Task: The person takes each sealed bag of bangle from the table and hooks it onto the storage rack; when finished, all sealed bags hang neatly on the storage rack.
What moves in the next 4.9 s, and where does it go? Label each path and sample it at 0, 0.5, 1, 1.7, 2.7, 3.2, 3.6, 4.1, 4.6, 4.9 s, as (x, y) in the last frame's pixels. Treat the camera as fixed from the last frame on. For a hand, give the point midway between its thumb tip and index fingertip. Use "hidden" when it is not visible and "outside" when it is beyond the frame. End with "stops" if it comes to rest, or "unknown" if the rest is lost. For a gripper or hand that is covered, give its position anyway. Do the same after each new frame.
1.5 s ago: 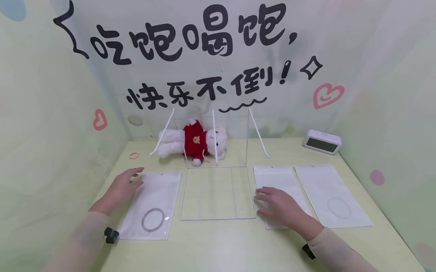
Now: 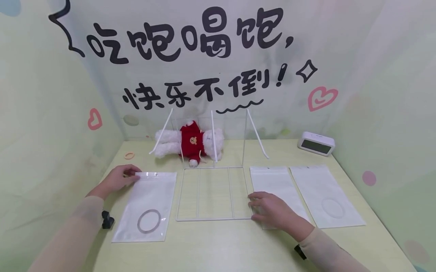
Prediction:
sealed bag with gray-purple bangle: (147, 206) (146, 205) (146, 202) (150, 190) (152, 177) (149, 180) (155, 165) (164, 154) stops
left hand: (139, 175) (133, 173) (126, 170) (117, 165) (115, 151) (113, 148) (125, 139) (134, 134) (132, 154) (153, 185)

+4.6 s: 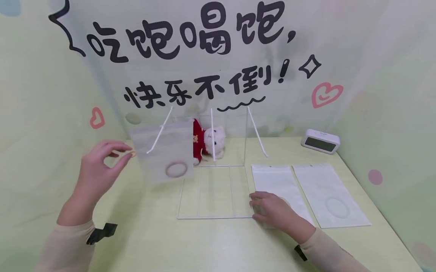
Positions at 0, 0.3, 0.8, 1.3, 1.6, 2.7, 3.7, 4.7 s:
left hand: (131, 153) (153, 184) (175, 209) (177, 214) stops
right hand: (254, 212) (255, 211) (255, 211) (255, 211) (255, 208) (288, 169) (290, 170) (294, 172)

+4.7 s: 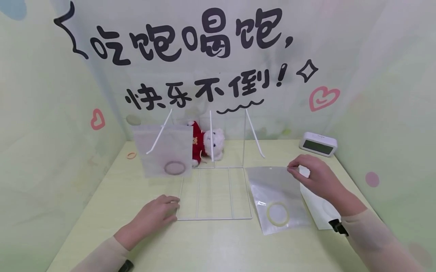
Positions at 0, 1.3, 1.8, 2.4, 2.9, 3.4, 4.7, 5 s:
sealed bag with yellow-green bangle: (277, 199) (254, 182) (246, 187) (228, 177) (228, 177) (221, 167) (215, 168) (215, 168)
right hand: (292, 172) (272, 163) (261, 160) (240, 152) (235, 147) (235, 141) (296, 153) (310, 164)

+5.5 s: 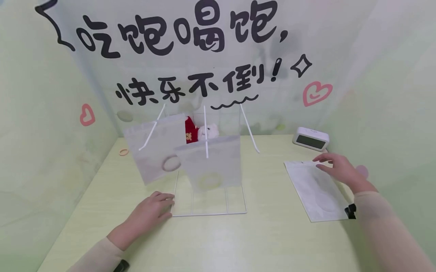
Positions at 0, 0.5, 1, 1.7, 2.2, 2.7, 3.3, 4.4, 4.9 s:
sealed bag with white bangle: (319, 190) (319, 190) (319, 190) (320, 193) (319, 195) (316, 195) (295, 191) (271, 176) (270, 172)
right hand: (318, 164) (320, 165) (319, 163) (324, 167) (326, 167) (326, 167) (316, 166) (289, 154) (286, 144)

